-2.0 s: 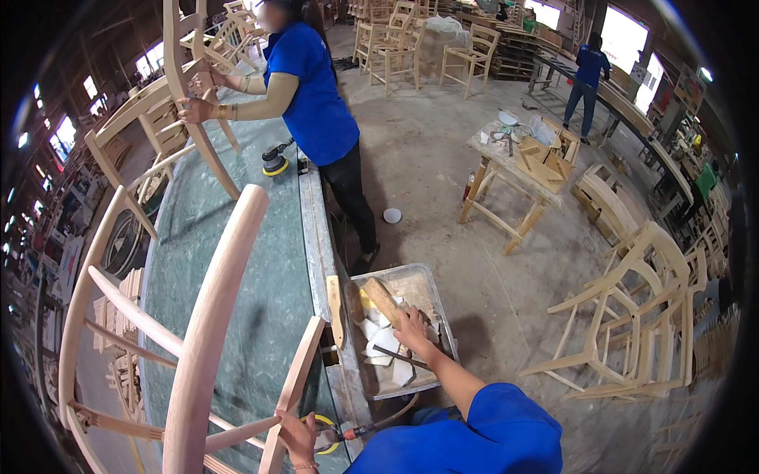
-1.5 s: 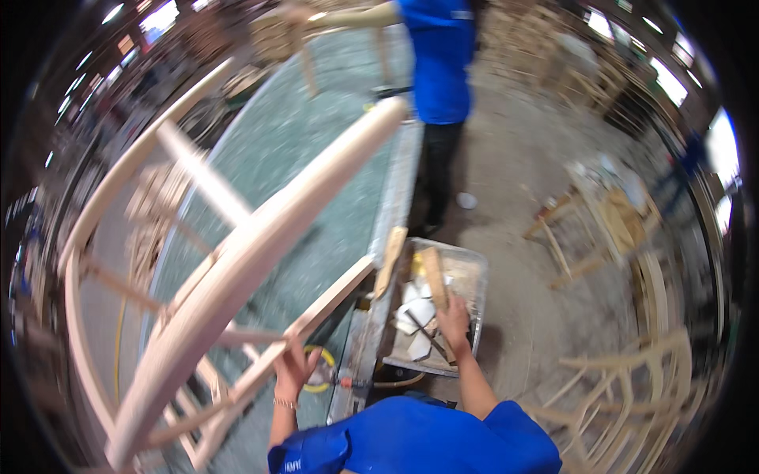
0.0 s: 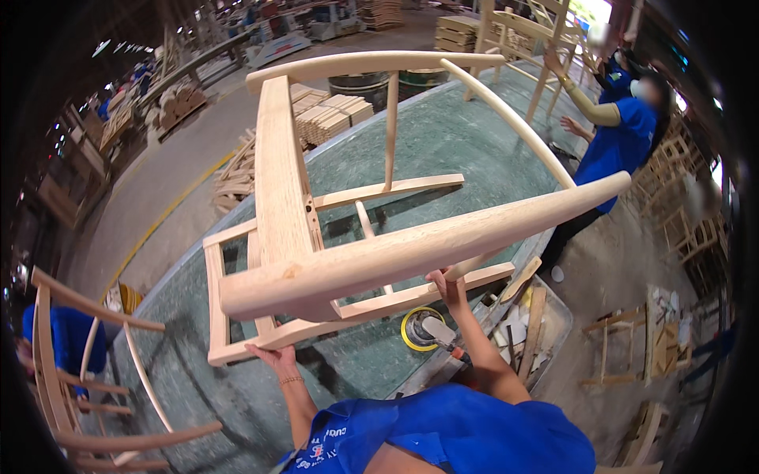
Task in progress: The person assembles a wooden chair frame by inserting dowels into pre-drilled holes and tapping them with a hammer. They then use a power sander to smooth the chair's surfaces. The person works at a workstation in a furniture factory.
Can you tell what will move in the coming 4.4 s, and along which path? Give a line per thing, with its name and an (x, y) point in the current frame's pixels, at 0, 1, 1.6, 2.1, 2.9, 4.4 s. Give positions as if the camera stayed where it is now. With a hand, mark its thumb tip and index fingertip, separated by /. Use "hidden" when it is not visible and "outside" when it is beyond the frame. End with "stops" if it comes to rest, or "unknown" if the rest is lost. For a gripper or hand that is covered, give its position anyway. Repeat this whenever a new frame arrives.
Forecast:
wooden chair frame: (332, 225) (349, 172) (337, 177) (335, 89) (332, 126) (328, 40)
left hand: (239, 344)/(256, 326) (178, 367)/(200, 356) unknown
right hand: (427, 269)/(427, 267) (452, 229)/(451, 244) (428, 214)/(423, 228) (445, 193)/(441, 193) (487, 235)/(460, 235) (479, 215)/(476, 209)

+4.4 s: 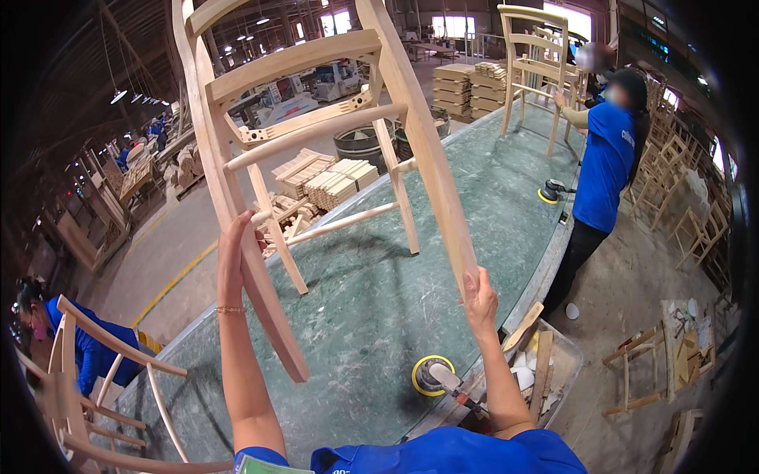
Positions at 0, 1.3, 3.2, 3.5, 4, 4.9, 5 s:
wooden chair frame: (314, 124) (312, 141) (313, 131) (315, 130) (298, 134) (298, 140) (306, 137)
power sander with yellow pad: (436, 376) (433, 169) (427, 99) (444, 34) (395, 75) (169, 191) (174, 189)
left hand: (248, 212)/(256, 215) (252, 229)/(261, 234) (250, 232)/(259, 230) (269, 234)/(278, 233) (265, 231)/(271, 235) (270, 249)/(275, 250) (269, 249)/(275, 251)
right hand: (469, 274)/(471, 267) (443, 186)/(461, 133) (424, 90)/(437, 44) (433, 26)/outside (387, 72)/(390, 19) (174, 199)/(141, 192) (179, 198)/(144, 191)

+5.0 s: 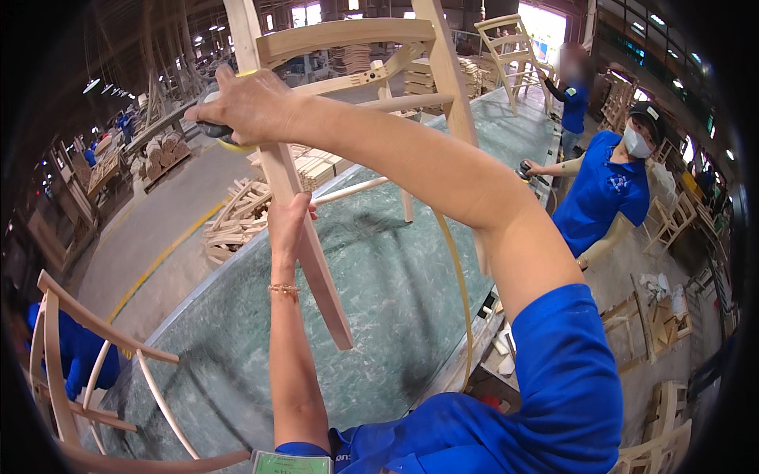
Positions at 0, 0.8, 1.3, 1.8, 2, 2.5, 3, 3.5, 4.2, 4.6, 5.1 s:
wooden chair frame: (353, 92) (363, 120) (362, 124) (362, 123) (360, 119) (365, 136) (366, 130) (382, 123) (435, 122) (427, 133) (427, 133)
power sander with yellow pad: (223, 118) (474, 88) (493, 239) (434, 353) (418, 361) stops
left hand: (306, 193)/(308, 198) (302, 184)/(303, 187) (295, 163)/(295, 167) (295, 159)/(292, 159) (291, 160)/(287, 165) (306, 200)/(304, 206) (298, 189)/(296, 196) (313, 275)/(329, 281) (404, 250)/(400, 253) (395, 298)/(392, 299) (343, 427)/(346, 426)
right hand: (227, 128)/(186, 117) (478, 82)/(493, 56) (495, 247)/(515, 215) (438, 363)/(433, 330) (422, 374)/(410, 346) (421, 376)/(411, 347) (419, 376)/(409, 348) (420, 375)/(411, 348) (416, 371)/(409, 346) (423, 369)/(412, 344) (428, 366)/(413, 346)

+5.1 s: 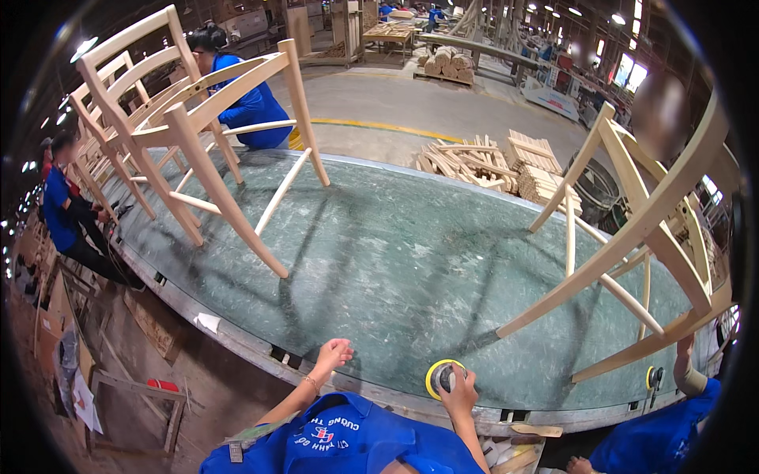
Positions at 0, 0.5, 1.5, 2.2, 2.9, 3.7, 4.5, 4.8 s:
wooden chair frame: (202, 130) (202, 130) (211, 131) (207, 128) (252, 143) (255, 137) stops
power sander with yellow pad: (446, 379) (402, 358) (373, 347) (375, 345) (377, 346) hidden (376, 344) (376, 344)
left hand: (349, 339)/(350, 342) (318, 319)/(324, 321) (274, 244)/(272, 234) (281, 241)/(280, 235) (348, 263)/(346, 243) (124, 233)/(131, 222) (121, 260)/(125, 262) (119, 259)/(124, 260)
right hand: (440, 387)/(455, 364) (399, 370)/(408, 342) (373, 348)/(391, 329) stops

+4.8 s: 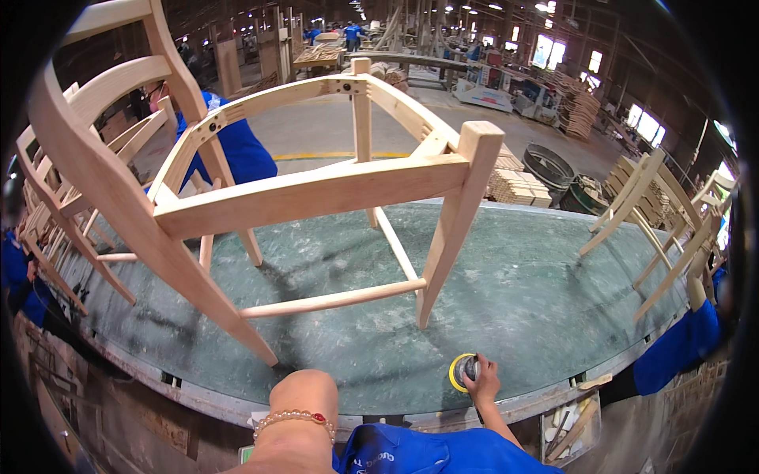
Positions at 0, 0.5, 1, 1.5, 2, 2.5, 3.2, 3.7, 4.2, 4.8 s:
left hand: (366, 471)/(411, 465) (351, 461)/(394, 455) (372, 460)/(418, 449) (410, 444)/(447, 426) (430, 440)/(456, 419) (431, 439)/(459, 414) outside/(468, 467) (372, 471)/(406, 460) outside (352, 458)/(362, 448)

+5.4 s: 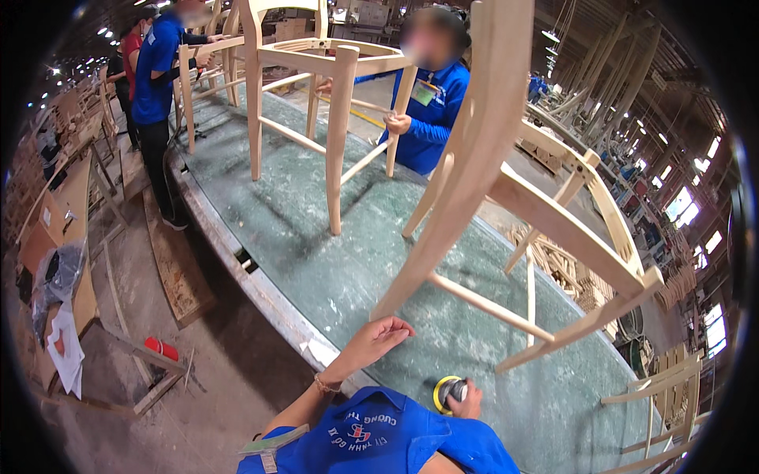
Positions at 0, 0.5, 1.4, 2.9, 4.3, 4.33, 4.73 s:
wooden chair frame: (534, 225) (534, 225) (534, 225) (550, 241) (591, 219) stops
power sander with yellow pad: (452, 395) (450, 386) (450, 383) (480, 396) (500, 371) (515, 360) (622, 285)
left hand: (406, 333)/(411, 332) (388, 265)/(388, 263) (333, 136)/(341, 148) (432, 308)/(427, 312) (513, 242)/(500, 236) stops
right hand: (451, 397)/(471, 379) (445, 400)/(472, 383) (448, 400)/(474, 389) (578, 377)/(557, 372) (490, 380)/(512, 354) (504, 370)/(529, 342) (597, 286)/(617, 251)

